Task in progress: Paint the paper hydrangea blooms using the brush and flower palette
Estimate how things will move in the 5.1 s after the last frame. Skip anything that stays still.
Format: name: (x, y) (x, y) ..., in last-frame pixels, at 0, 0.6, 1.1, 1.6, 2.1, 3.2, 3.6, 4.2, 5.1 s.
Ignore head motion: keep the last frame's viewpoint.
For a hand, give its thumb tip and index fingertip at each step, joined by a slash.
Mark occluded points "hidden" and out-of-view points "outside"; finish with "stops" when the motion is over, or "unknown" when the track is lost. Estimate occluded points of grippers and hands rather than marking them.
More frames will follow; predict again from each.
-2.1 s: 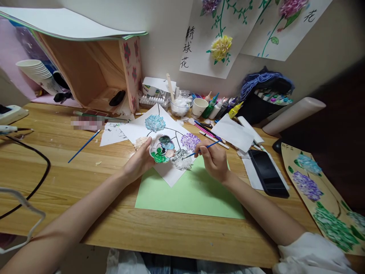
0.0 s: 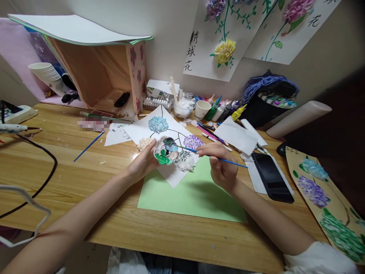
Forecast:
thin blue paintbrush: (209, 157) (205, 156) (209, 158) (203, 159) (204, 159) (200, 157) (211, 156) (203, 162) (201, 161)
left hand: (157, 138)/(172, 138) (157, 139)/(172, 139) (152, 133)/(168, 134) stops
right hand: (211, 158)/(199, 155) (207, 157)/(194, 154) (209, 156)/(200, 163) (202, 159)/(196, 165) (201, 158)/(195, 164) (203, 160)/(193, 156) (214, 158)/(201, 154) (200, 161)/(195, 166) (200, 160)/(194, 165)

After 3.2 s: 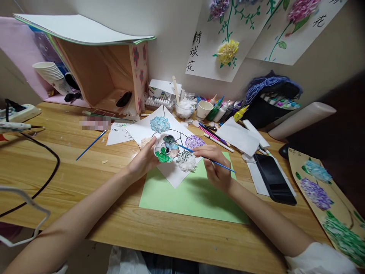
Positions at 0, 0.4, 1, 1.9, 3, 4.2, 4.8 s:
thin blue paintbrush: (203, 157) (214, 157) (206, 162) (203, 161) (229, 157) (207, 160) (208, 160)
right hand: (206, 160)/(195, 156) (217, 158)/(204, 154) (203, 161)/(198, 166) (202, 160)/(196, 165) (234, 157)/(220, 156) (203, 159)/(198, 164) (204, 159)/(198, 164)

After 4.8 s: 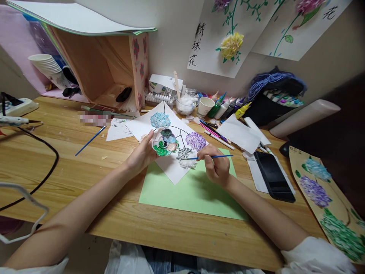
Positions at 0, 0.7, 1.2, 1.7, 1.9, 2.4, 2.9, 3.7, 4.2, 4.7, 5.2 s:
thin blue paintbrush: (209, 157) (206, 156) (213, 157) (218, 156) (214, 160) (202, 167) (200, 169) (203, 168) (210, 168) (203, 157) (219, 160)
left hand: (154, 129)/(170, 130) (154, 129)/(170, 130) (158, 133)/(173, 134) (158, 132)/(173, 133) (154, 128)/(169, 128) (153, 128)/(169, 127) (154, 129)/(169, 129) (154, 129)/(169, 128) (155, 129)/(170, 129) (159, 134)/(174, 136) (157, 131)/(172, 131)
right hand: (205, 155)/(198, 161) (202, 154)/(198, 160) (214, 159)/(204, 155) (218, 157)/(207, 154) (216, 159)/(206, 162) (199, 166)/(194, 169) (197, 168)/(191, 171) (199, 167)/(193, 170) (209, 167)/(200, 168) (205, 161)/(196, 157) (216, 158)/(207, 161)

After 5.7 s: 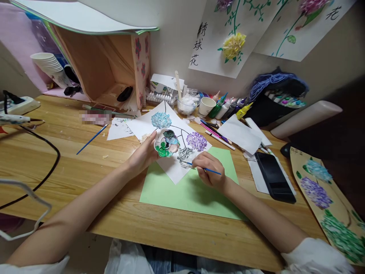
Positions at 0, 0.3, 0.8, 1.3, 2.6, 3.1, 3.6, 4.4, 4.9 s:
thin blue paintbrush: (201, 167) (202, 170) (202, 167) (206, 167) (205, 164) (206, 164) (204, 163) (206, 155) (234, 147)
right hand: (198, 168)/(193, 170) (199, 170)/(193, 172) (201, 167)/(195, 169) (203, 168)/(197, 170) (202, 164)/(197, 167) (202, 163)/(197, 166) (201, 163)/(195, 166) (206, 157)/(195, 155) (240, 149)/(229, 147)

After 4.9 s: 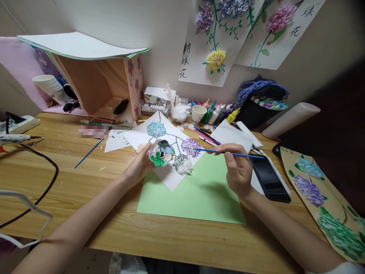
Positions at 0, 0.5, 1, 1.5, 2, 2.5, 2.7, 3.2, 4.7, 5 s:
thin blue paintbrush: (221, 152) (213, 177) (212, 178) (209, 176) (207, 174) (208, 173) (210, 174) (210, 175) (197, 159) (215, 160)
right hand: (227, 154)/(217, 153) (215, 178)/(209, 179) (214, 179)/(208, 180) (212, 178)/(206, 178) (211, 177)/(205, 177) (211, 175)/(205, 176) (211, 175)/(204, 176) (211, 177)/(204, 177) (200, 160)/(190, 160) (214, 158)/(205, 165)

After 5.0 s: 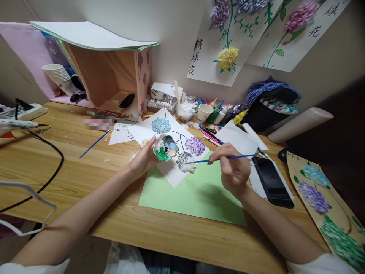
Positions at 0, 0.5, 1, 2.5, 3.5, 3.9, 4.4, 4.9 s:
thin blue paintbrush: (221, 158) (203, 170) (201, 170) (207, 168) (207, 168) (211, 168) (218, 160) (207, 158)
right hand: (221, 156)/(211, 163) (201, 169)/(196, 174) (200, 168)/(194, 174) (205, 167)/(200, 174) (208, 167)/(202, 174) (210, 168)/(204, 174) (217, 160)/(208, 161) (206, 159)/(195, 158)

